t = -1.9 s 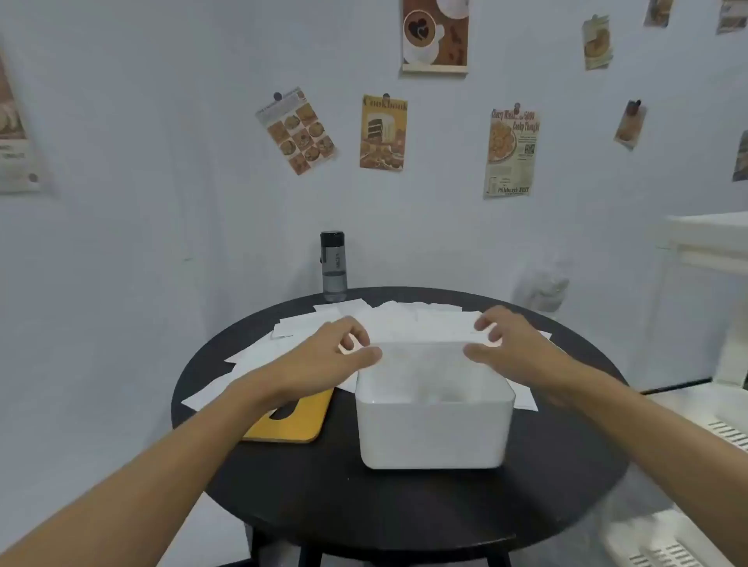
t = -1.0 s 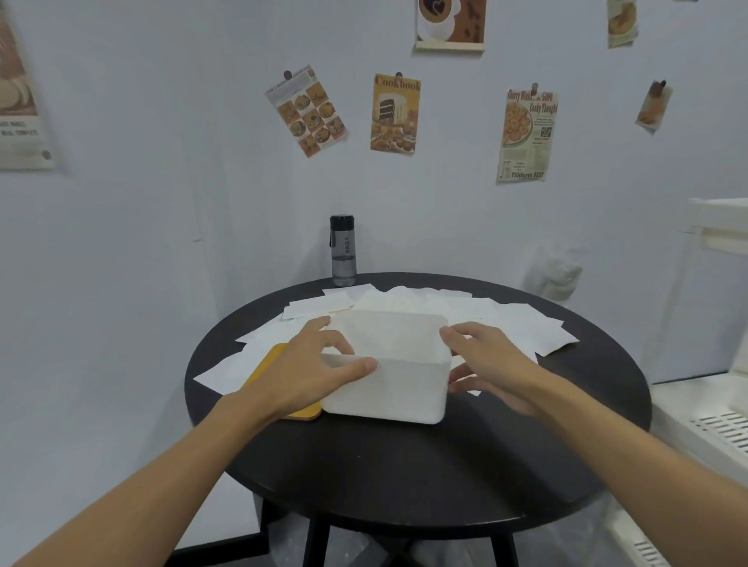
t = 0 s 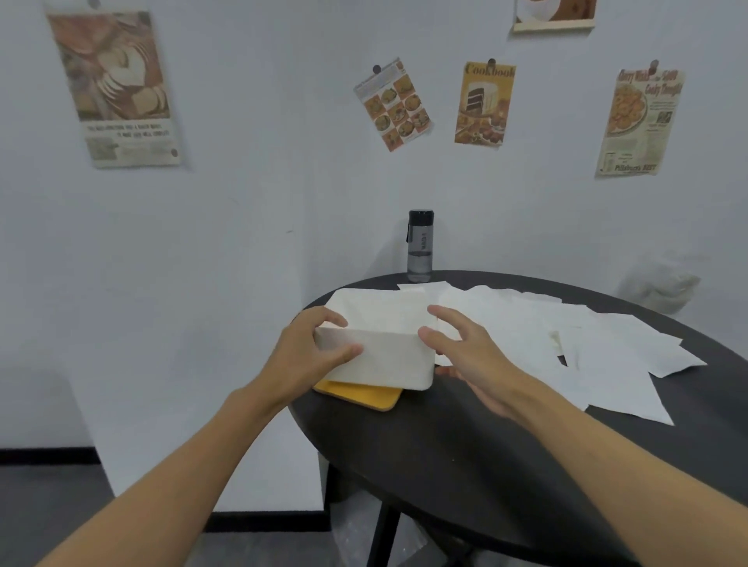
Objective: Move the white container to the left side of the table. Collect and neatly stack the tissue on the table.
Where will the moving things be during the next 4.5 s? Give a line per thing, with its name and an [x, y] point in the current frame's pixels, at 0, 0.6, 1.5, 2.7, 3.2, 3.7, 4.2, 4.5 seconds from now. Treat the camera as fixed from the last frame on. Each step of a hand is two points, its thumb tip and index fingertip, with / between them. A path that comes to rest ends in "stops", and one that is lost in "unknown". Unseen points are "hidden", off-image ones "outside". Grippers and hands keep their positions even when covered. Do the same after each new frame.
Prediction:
white tissue: hidden hidden [594, 389] [561, 431] [560, 440] stops
left hand: [360, 343]/[347, 327] [510, 350]/[508, 331] [574, 400]/[569, 407] [531, 394]/[533, 381] [524, 373]/[522, 367] [512, 371]/[511, 355] [507, 365]/[503, 351] [510, 344]/[510, 324]
right hand: [419, 325]/[425, 302] [528, 355]/[528, 331] [619, 400]/[618, 405] [607, 415]/[604, 396] [559, 368]/[558, 362] [535, 367]/[535, 368] [548, 363]/[545, 370] [563, 346]/[555, 347]

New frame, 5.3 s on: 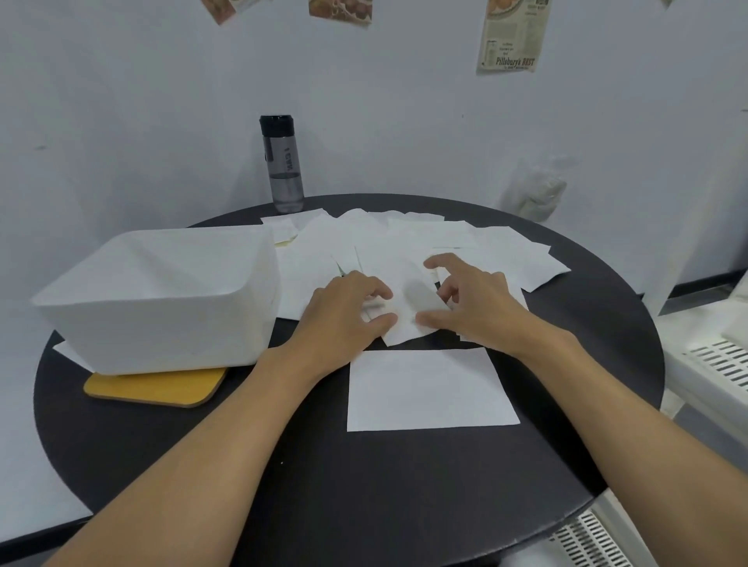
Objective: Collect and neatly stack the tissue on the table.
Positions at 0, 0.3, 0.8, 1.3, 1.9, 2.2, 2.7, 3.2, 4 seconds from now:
white tissue: [403, 304] [417, 280] [427, 362] [421, 381] [433, 399] stops
white tissue: hidden hidden [495, 315] [495, 315] [495, 315] [509, 327] [543, 275] [447, 325] [436, 348]
left hand: [394, 312]/[391, 294] [383, 277]/[367, 237] [378, 311]/[377, 290] [362, 328]/[362, 321] [402, 386]/[403, 376] [407, 385]/[407, 375] [403, 373]/[405, 365] [366, 275]/[369, 285] [367, 296]/[363, 279]
right hand: [415, 314]/[424, 268] [460, 266]/[450, 267] [471, 326]/[466, 311] [471, 335]/[470, 337] [492, 333]/[492, 318] [499, 329]/[497, 327] [528, 276]/[523, 281] [484, 277]/[476, 291] [488, 292]/[484, 266]

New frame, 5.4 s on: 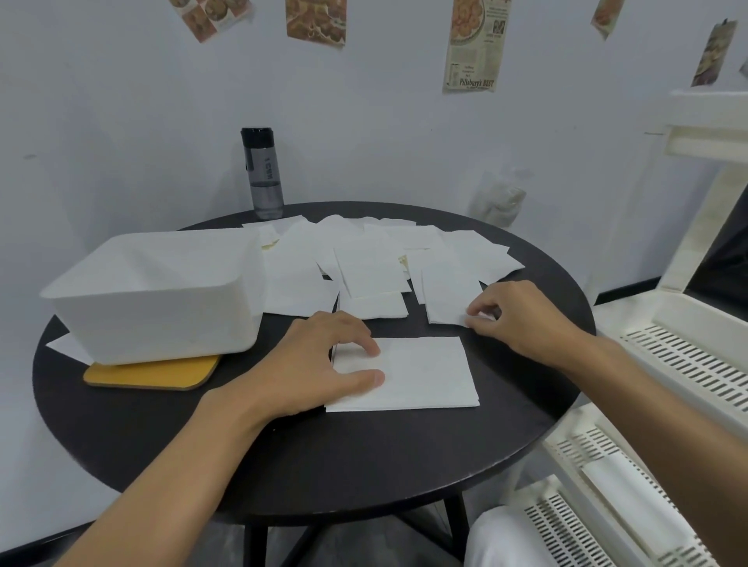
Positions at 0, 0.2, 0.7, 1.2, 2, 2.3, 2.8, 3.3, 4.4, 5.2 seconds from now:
white tissue: [450, 295] [451, 293] [438, 304] [399, 352] [407, 374] [409, 362] [409, 362] [409, 362] hidden hidden
white tissue: hidden hidden hidden [438, 275] [438, 275] [438, 275] [442, 263] [397, 262] [406, 360] [403, 358]
left hand: [383, 379]/[383, 351] [382, 376]/[382, 354] [330, 276]/[341, 268] [357, 294]/[348, 275] [383, 365]/[383, 357] [384, 357]/[380, 351] [386, 353]/[382, 345] [336, 262]/[331, 262] [374, 338]/[372, 322] [365, 330]/[366, 312]
right hand: [465, 317]/[468, 321] [476, 315]/[489, 330] [466, 300]/[457, 295] [460, 323]/[448, 324] [442, 348]/[442, 339] [461, 291]/[476, 309] [467, 283]/[476, 295] [445, 278]/[441, 258] [439, 339]/[429, 327] [393, 288]/[392, 280]

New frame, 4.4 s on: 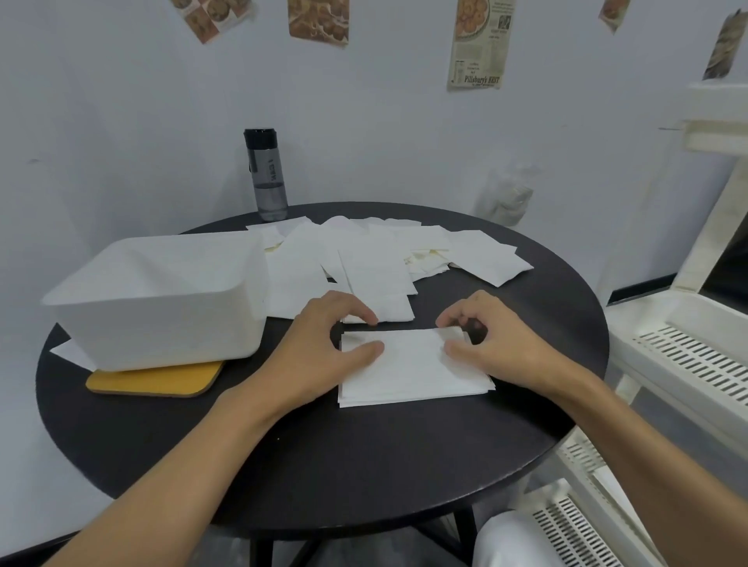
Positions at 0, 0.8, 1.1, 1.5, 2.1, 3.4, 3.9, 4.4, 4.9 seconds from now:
white tissue: [375, 270] [375, 270] [368, 271] [370, 264] [390, 281] [406, 352] [433, 348] stops
left hand: [380, 343]/[378, 327] [371, 334]/[372, 316] [371, 334]/[373, 315] [371, 334]/[372, 318] [348, 296]/[346, 270] [366, 321]/[362, 302] [420, 363]/[420, 348] [428, 352]/[424, 341] [428, 352]/[425, 342]
right hand: [446, 343]/[437, 331] [399, 290]/[398, 282] [404, 287]/[407, 293] [413, 274]/[405, 278] [441, 247]/[434, 254] [449, 331]/[449, 293] [462, 321]/[464, 313] [490, 281]/[497, 289] [508, 286]/[508, 297]

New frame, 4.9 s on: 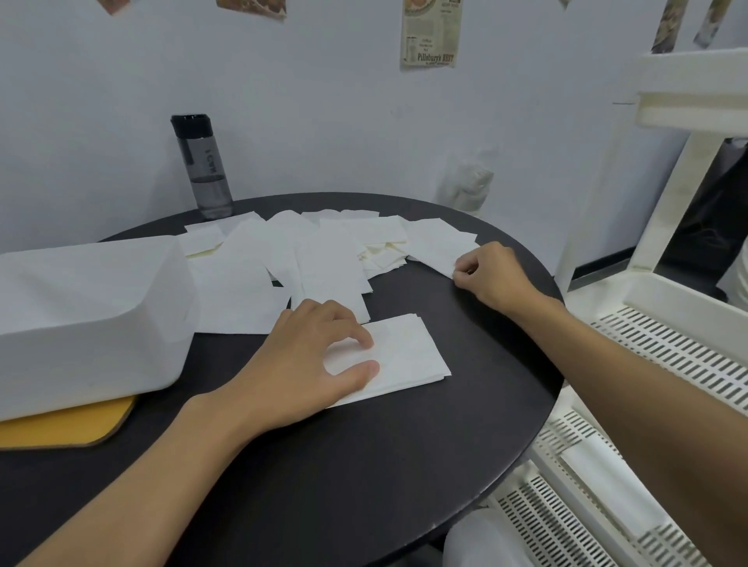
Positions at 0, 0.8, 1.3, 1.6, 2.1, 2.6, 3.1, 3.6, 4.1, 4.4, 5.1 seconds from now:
white tissue: [439, 246] [414, 264] [376, 309] [379, 304] [373, 285] [363, 305] [365, 354] [392, 354] stops
white tissue: hidden hidden [439, 243] [439, 243] [439, 243] [439, 243] [439, 243] [439, 243] [435, 239] [432, 238] [391, 264]
left hand: [376, 366]/[376, 350] [365, 343]/[368, 333] [342, 328]/[347, 309] [341, 332]/[347, 311] [330, 285]/[302, 238] [320, 291]/[289, 244] [324, 352]/[325, 292] [377, 368]/[380, 349] [372, 369]/[379, 349] [371, 368]/[377, 350] [330, 294]/[309, 260]
right hand: [467, 278]/[467, 291] [471, 254]/[467, 256] [427, 323]/[422, 315] [434, 312]/[426, 316] [433, 260]/[426, 269] [419, 284]/[420, 243] [399, 326]/[395, 279] [435, 287]/[433, 278] [447, 273]/[448, 266] [459, 261]/[449, 252] [455, 234]/[446, 207]

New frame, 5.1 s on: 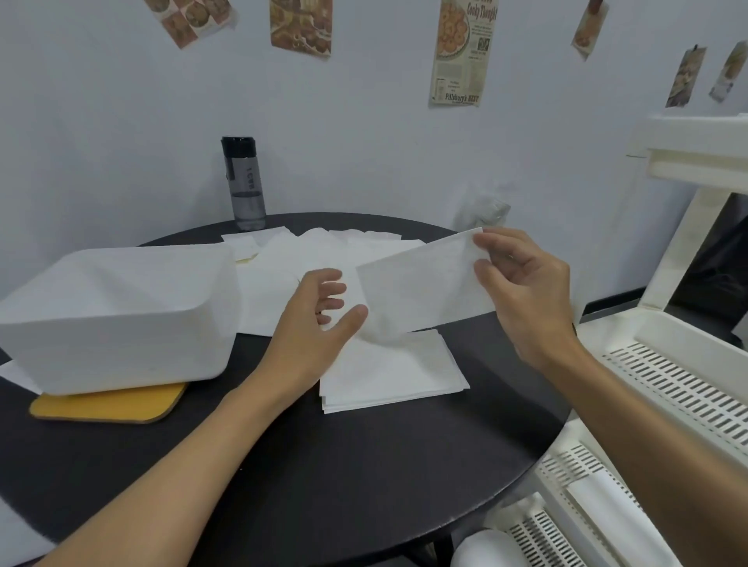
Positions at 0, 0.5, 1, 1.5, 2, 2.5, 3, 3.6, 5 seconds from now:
white tissue: [425, 283] [390, 313] [388, 362] [384, 374] [371, 382] [371, 382] [371, 382] [371, 382] hidden
white tissue: hidden hidden [348, 282] [348, 282] [348, 282] [346, 285] [375, 274] [367, 327] [378, 381]
left hand: [363, 306]/[347, 274] [347, 300]/[325, 262] [346, 336]/[347, 305] [361, 383]/[367, 366] [334, 390]/[349, 372] [330, 391]/[349, 374] [332, 376]/[344, 362] [316, 310]/[307, 293] [348, 396]/[353, 374]
right hand: [480, 261]/[474, 236] [446, 292]/[443, 265] [433, 343]/[426, 325] [414, 368]/[408, 349] [386, 299]/[402, 313] [381, 299]/[394, 309] [425, 270]/[428, 271] [424, 292]/[430, 293] [379, 322]/[397, 329]

